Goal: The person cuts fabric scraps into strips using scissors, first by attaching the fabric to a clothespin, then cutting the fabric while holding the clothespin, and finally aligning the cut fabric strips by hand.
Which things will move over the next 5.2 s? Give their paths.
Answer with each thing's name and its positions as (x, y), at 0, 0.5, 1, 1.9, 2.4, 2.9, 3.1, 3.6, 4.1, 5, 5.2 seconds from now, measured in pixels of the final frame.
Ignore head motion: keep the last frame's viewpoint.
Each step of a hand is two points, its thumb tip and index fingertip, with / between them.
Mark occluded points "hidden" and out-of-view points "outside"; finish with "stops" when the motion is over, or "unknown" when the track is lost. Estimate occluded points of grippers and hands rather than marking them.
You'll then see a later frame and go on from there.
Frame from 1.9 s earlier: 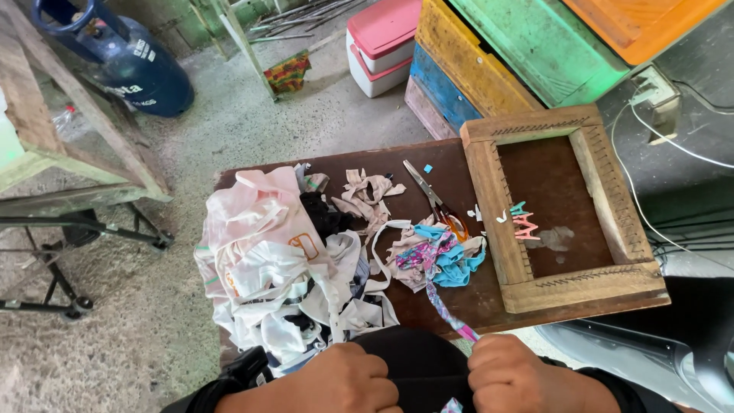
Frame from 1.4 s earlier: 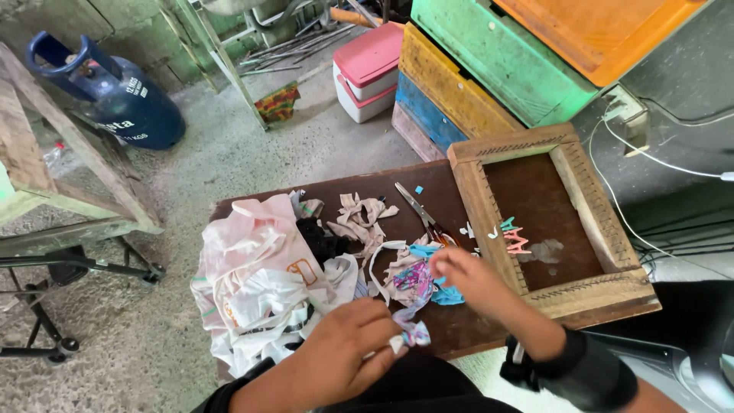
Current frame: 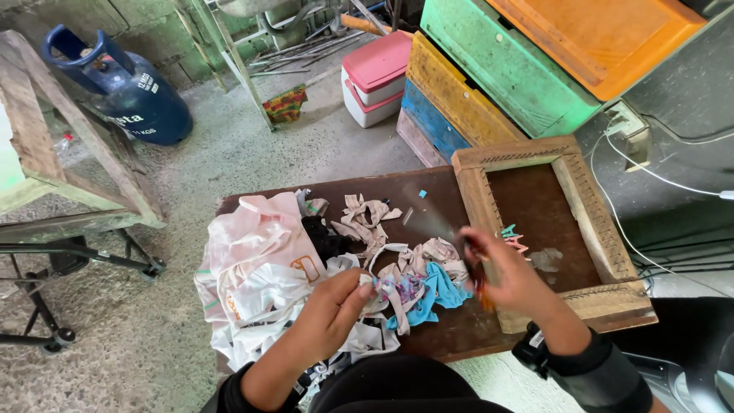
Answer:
scissors with amber handles: (468, 250) (421, 279) (418, 289) (421, 293) (433, 299) (411, 274) (406, 285) (452, 241) (442, 259) (423, 287) (423, 293)
long knotted white and floral fabric strip: (399, 289) (403, 291) (395, 273) (395, 279) (400, 293) (415, 304) (417, 308) (423, 290) (414, 288) (405, 293) (404, 293)
left hand: (368, 287)/(367, 298) (372, 267)/(379, 279) (370, 267)/(376, 266) (371, 274)/(377, 271) (381, 294)/(387, 282) (415, 326)/(404, 319) (417, 336)/(414, 314) (419, 309)/(418, 290) (401, 289)/(402, 281) (375, 271)/(385, 288) (373, 267)/(379, 290)
right hand: (480, 277)/(467, 228) (434, 324)/(426, 259) (448, 334)/(418, 290) (446, 343)/(426, 288) (446, 345)/(426, 293) (422, 321)/(412, 266) (420, 316)/(404, 277) (440, 291)/(438, 245) (438, 300)/(435, 244) (429, 335)/(423, 275) (434, 344)/(423, 285)

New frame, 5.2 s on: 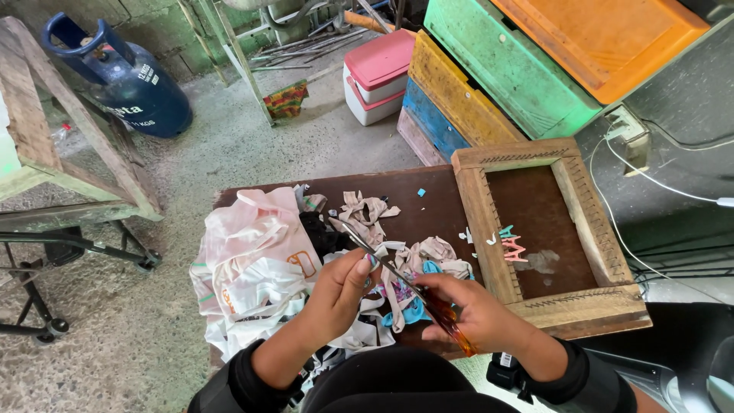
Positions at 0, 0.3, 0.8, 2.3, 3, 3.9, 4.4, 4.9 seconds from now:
scissors with amber handles: (414, 288) (416, 292) (416, 294) (417, 226) stops
long knotted white and floral fabric strip: (396, 287) (396, 287) (396, 287) (403, 289) (404, 278) (408, 301) (443, 258) (400, 303)
left hand: (365, 261)/(371, 283) (369, 266)/(369, 289) (371, 267)/(367, 290) (392, 305)/(388, 287) (391, 288)/(383, 271) (389, 304)/(383, 298) (301, 296)/(297, 307) (390, 307)/(389, 300)
right hand: (424, 338)/(415, 281) (428, 346)/(415, 283) (426, 346)/(416, 293) (439, 251)/(441, 241) (413, 270)/(397, 253) (399, 317)/(381, 266) (596, 201)/(573, 216) (391, 322)/(402, 297)

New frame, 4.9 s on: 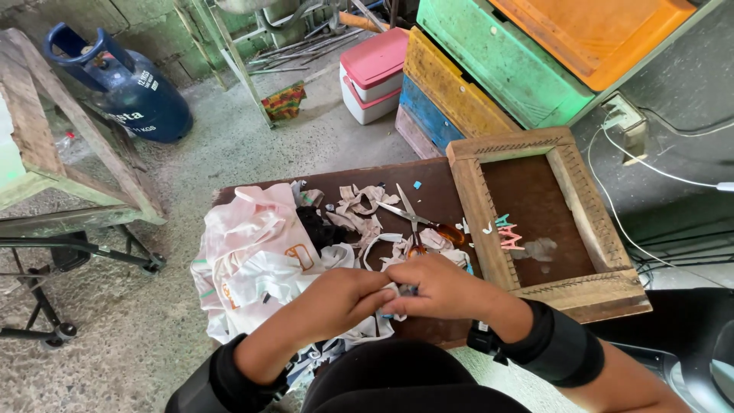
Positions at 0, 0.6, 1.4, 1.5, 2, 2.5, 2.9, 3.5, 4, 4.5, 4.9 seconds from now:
long knotted white and floral fabric strip: (397, 294) (441, 257) (404, 284) (407, 279) (433, 305) (413, 289) (414, 265) (419, 305) (415, 288) (418, 295) (389, 305)
left hand: (386, 297)/(386, 290) (306, 292)/(308, 295) (389, 284)/(386, 290) (379, 290)/(375, 290) (331, 297)/(333, 308) (360, 305)/(367, 310) (306, 315)/(315, 323) (400, 323)/(397, 316) (394, 292)/(396, 280) (402, 297)/(405, 282) (370, 305)/(369, 295)
right hand: (389, 313)/(399, 288) (604, 195)/(593, 224) (402, 293)/(395, 273) (426, 268)/(425, 269) (504, 237)/(503, 221) (445, 287)/(440, 284) (508, 235)/(507, 235) (410, 309)/(386, 286) (422, 295)/(409, 287) (413, 294)/(409, 291) (383, 313)/(393, 299)

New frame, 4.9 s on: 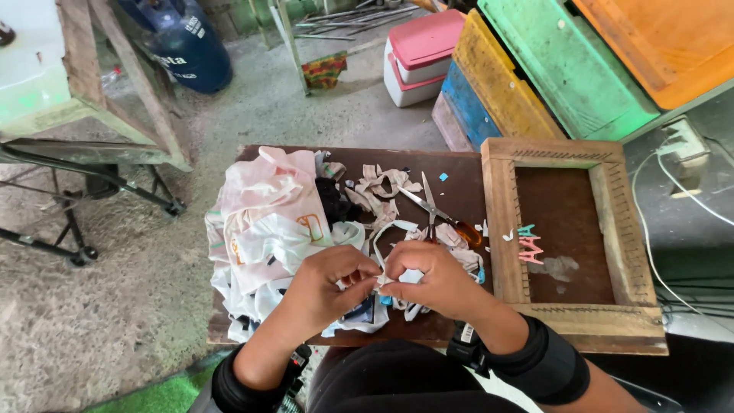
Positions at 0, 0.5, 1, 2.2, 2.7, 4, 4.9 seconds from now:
scissors with amber handles: (432, 211) (432, 211) (432, 211) (432, 211) (432, 211) (432, 211) (446, 196)
long knotted white and floral fabric strip: (392, 285) (382, 268) (385, 267) (393, 253) (374, 258) (362, 263) (363, 262)
left hand: (373, 280)/(374, 270) (367, 259)/(375, 240) (362, 281)/(361, 276) (367, 255)/(372, 249) (366, 266)/(371, 243) (333, 259)/(346, 235) (331, 249)/(333, 216)
right hand: (384, 291)/(397, 279) (384, 275)/(388, 268) (408, 266)/(405, 256) (418, 245)/(418, 241) (381, 251)/(379, 243) (460, 228)/(464, 228) (452, 239)/(457, 215)

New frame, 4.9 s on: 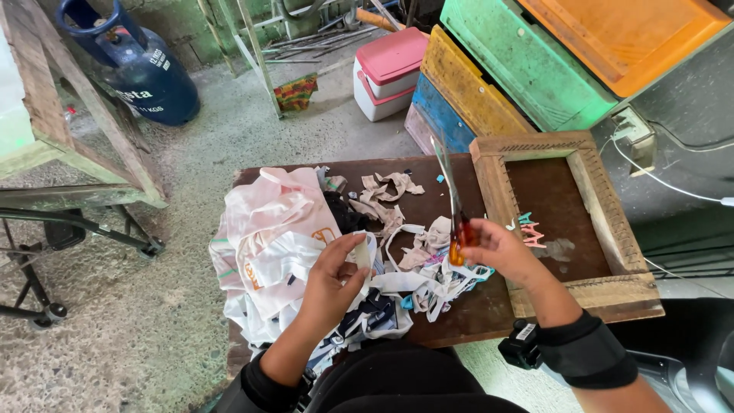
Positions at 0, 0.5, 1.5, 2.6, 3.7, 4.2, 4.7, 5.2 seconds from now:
scissors with amber handles: (455, 209) (447, 290) (445, 279) (442, 280) (448, 281) (446, 284) (446, 282) (439, 278)
left hand: (365, 271)/(363, 238) (385, 263)/(375, 225) (395, 250)/(379, 219) (390, 247)/(387, 256) (393, 254)/(386, 262) (396, 256)/(386, 264) (396, 255)/(384, 264) (397, 252)/(391, 254)
right hand: (469, 248)/(468, 225) (450, 319)/(441, 300) (453, 311)/(444, 298) (451, 319)/(444, 298) (451, 317)/(448, 299) (449, 320)/(449, 302) (450, 315)/(447, 301) (443, 319)/(440, 295)

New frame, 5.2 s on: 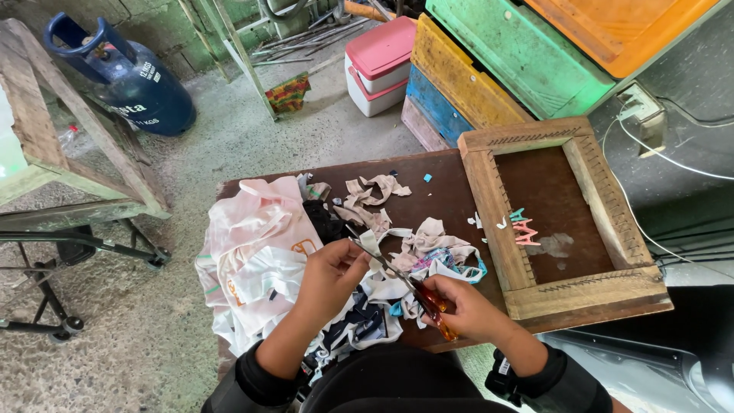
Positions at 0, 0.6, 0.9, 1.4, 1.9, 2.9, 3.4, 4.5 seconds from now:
scissors with amber handles: (409, 283) (408, 281) (411, 282) (408, 280) (410, 282) (409, 283) (415, 295) (412, 302)
left hand: (368, 258)/(363, 261) (367, 254)/(363, 256) (364, 252)/(362, 253) (358, 245)/(356, 250) (362, 250)/(361, 253) (364, 256)/(362, 257) (363, 263)/(364, 225) (366, 273)/(363, 268)
right hand: (424, 320)/(421, 295) (425, 318)/(421, 300) (427, 313)/(422, 300) (423, 315)/(421, 299) (425, 318)/(423, 301) (424, 319)/(420, 302) (430, 321)/(425, 313) (430, 332)/(421, 319)

